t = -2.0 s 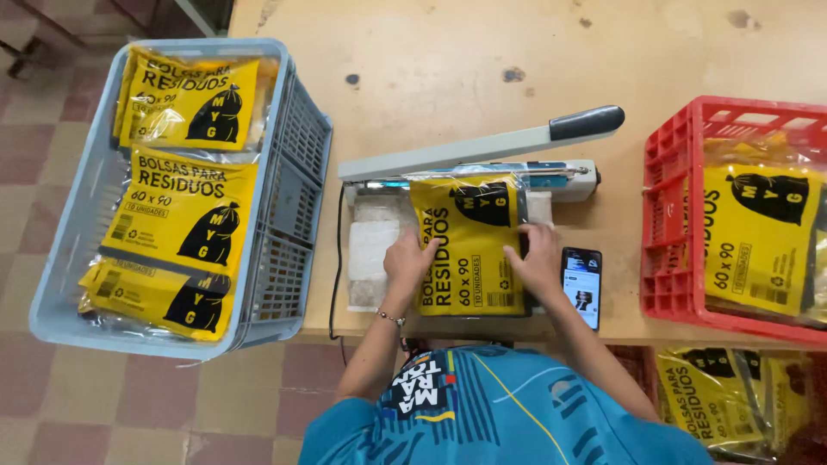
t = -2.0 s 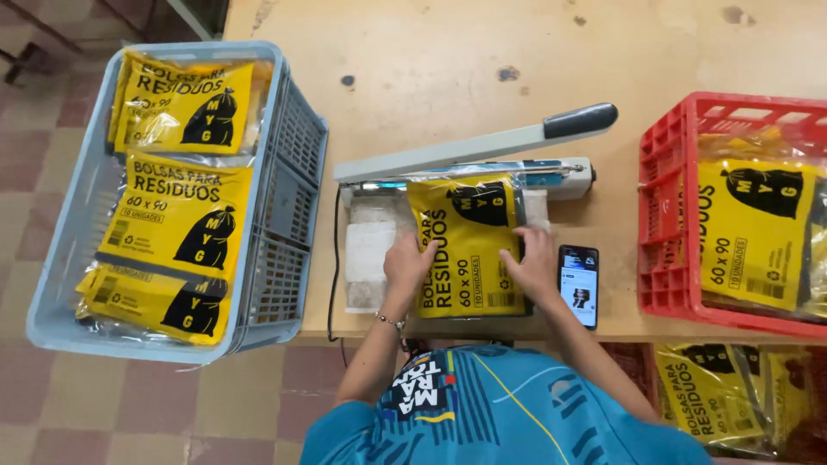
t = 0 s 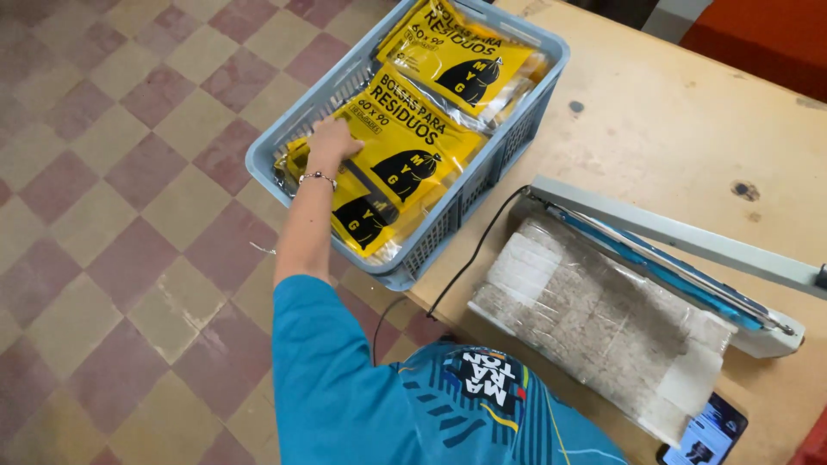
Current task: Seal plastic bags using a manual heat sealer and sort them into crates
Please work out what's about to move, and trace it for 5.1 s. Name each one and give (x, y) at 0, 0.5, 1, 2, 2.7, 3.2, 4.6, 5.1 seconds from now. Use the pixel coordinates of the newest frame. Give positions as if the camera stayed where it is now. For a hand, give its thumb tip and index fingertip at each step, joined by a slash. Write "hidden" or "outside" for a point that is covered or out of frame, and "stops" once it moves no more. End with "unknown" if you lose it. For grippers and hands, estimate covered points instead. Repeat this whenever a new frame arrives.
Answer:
yellow trash bag packet: (398, 139) (393, 139) (399, 140) (402, 140) (411, 147) (388, 92) (593, 333) (611, 323)
left hand: (366, 143)/(342, 128) (356, 130)/(327, 125) (350, 130)/(328, 114) (343, 114)/(334, 115) (351, 127)/(344, 114) (330, 85)/(332, 69) (567, 258)/(560, 259) (577, 240)/(577, 240)

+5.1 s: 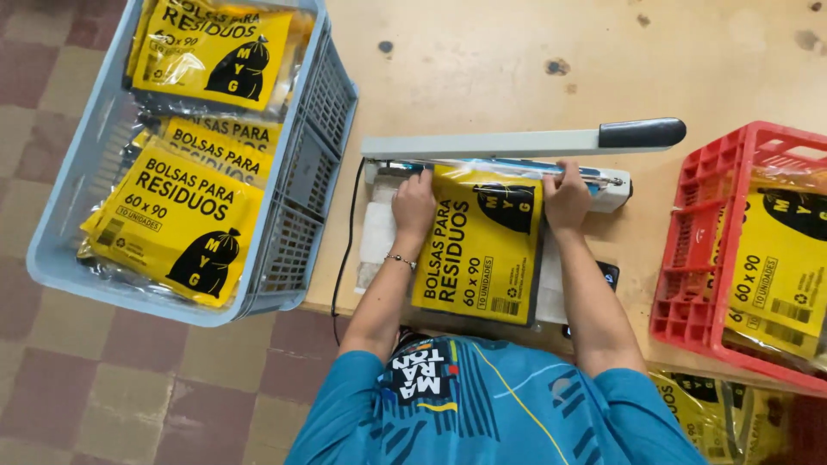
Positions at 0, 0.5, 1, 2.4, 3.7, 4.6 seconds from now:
heat sealer lever arm: (523, 142) (523, 146) (502, 164) (503, 163) (512, 135) (512, 135)
yellow trash bag packet: (481, 245) (480, 246) (480, 248) (477, 245) (458, 262) (513, 278)
left hand: (428, 182)/(428, 181) (425, 191)/(427, 176) (425, 181)/(426, 176) (435, 234)/(420, 242) (426, 238)/(407, 239) (446, 243)/(445, 243)
right hand: (544, 177)/(558, 163) (535, 139)/(534, 142) (514, 142)/(525, 153) (493, 145)/(518, 158) (462, 266)/(468, 238) (569, 298)/(573, 307)

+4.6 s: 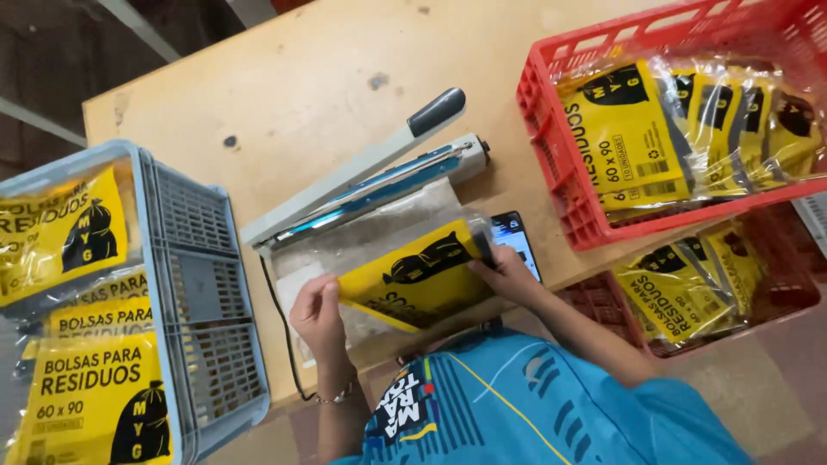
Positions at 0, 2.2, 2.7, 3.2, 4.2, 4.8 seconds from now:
yellow trash bag packet: (413, 275) hidden hidden hidden (611, 158) (611, 158)
yellow trash bag packet: (101, 400) (113, 389) (108, 387) (56, 372) (404, 280) (389, 264)
left hand: (333, 280)/(334, 281) (149, 328)/(154, 319) (147, 335)/(161, 315) outside (325, 244)/(324, 251) (313, 241)/(306, 244)

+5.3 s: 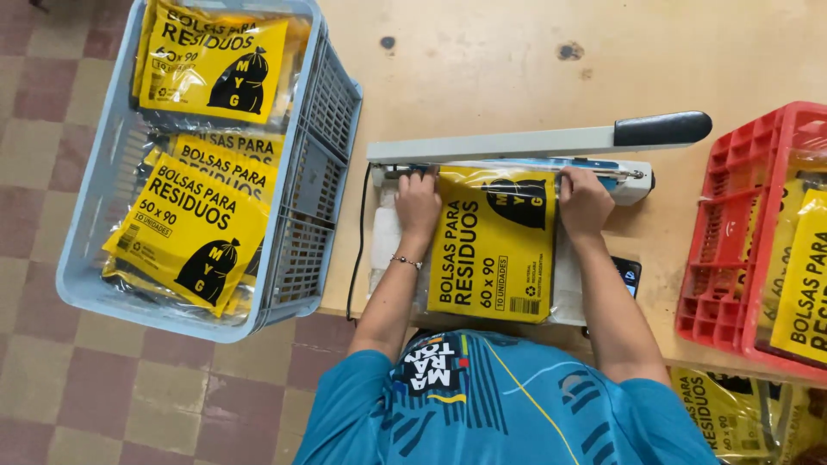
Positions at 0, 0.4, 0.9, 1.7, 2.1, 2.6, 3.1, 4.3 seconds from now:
heat sealer lever arm: (539, 141) (536, 146) (513, 156) (516, 156) (519, 151) (523, 150) (532, 138) (533, 132)
yellow trash bag packet: (494, 242) (494, 248) (485, 244) (481, 251) (479, 251) (471, 252) (488, 253) (544, 327)
left hand: (431, 191)/(432, 184) (434, 191)/(431, 184) (439, 185)/(427, 183) (440, 233)/(428, 241) (448, 233)/(432, 238) (444, 226)/(439, 235) (455, 241)/(448, 229) (447, 251)/(446, 248)
right hand: (564, 174)/(563, 171) (534, 114)/(548, 119) (519, 134)/(535, 150) (507, 141)/(531, 151) (504, 145)/(530, 147) (520, 130)/(538, 138) (535, 156)/(545, 137) (583, 281)/(582, 272)

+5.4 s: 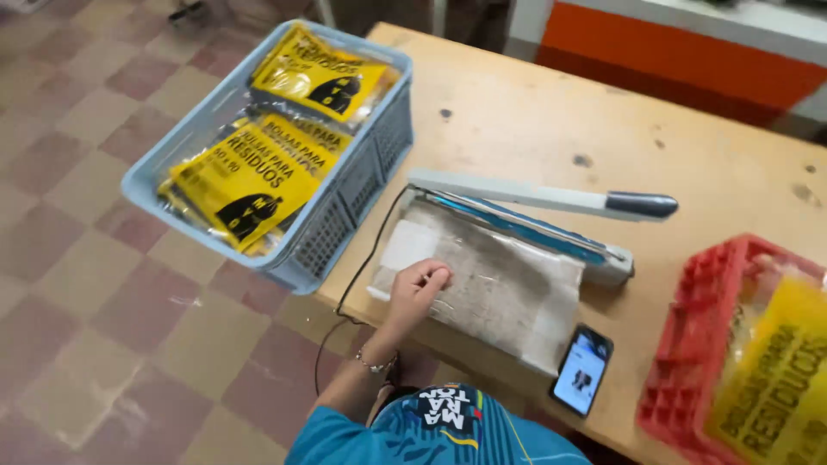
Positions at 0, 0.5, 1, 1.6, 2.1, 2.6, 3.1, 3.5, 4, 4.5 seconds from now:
heat sealer lever arm: (543, 195) (543, 195) (543, 195) (543, 195) (543, 195) (543, 195) (543, 195) (543, 195) (541, 195) (521, 221)
yellow trash bag packet: (246, 185) (246, 185) (249, 189) (243, 187) (237, 111) (479, 298) (488, 286) stops
left hand: (448, 269)/(453, 276) (317, 191)/(325, 193) (311, 173)/(314, 171) (306, 167)/(301, 167) (259, 105)/(270, 112) (439, 205)/(442, 209) (453, 221)/(454, 211) (447, 230)/(450, 220) (446, 230)/(447, 220) (452, 215)/(450, 209)

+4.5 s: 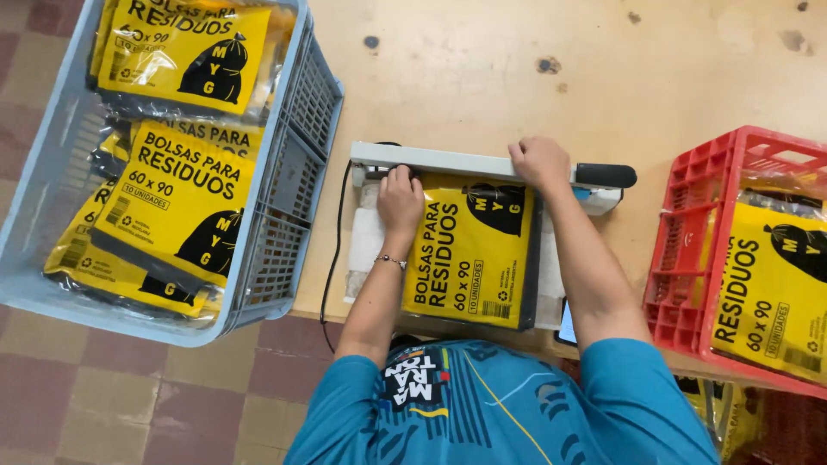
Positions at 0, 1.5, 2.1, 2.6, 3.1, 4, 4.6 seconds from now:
heat sealer lever arm: (492, 165) (497, 167) (499, 166) (526, 169) stops
yellow trash bag packet: (470, 252) (478, 246) (480, 254) (490, 261) (495, 267) (603, 290) (620, 354)
left hand: (414, 184)/(410, 178) (420, 232)/(414, 244) (450, 243)/(416, 241) (445, 246)/(437, 254) (467, 253)/(452, 257) (482, 265)/(468, 252) (562, 280)/(539, 282)
right hand: (510, 145)/(521, 155) (501, 147)/(517, 161) (508, 137)/(516, 147) (514, 243)/(526, 226) (502, 291)/(511, 275) (638, 300)/(641, 294) (651, 319)/(655, 325)

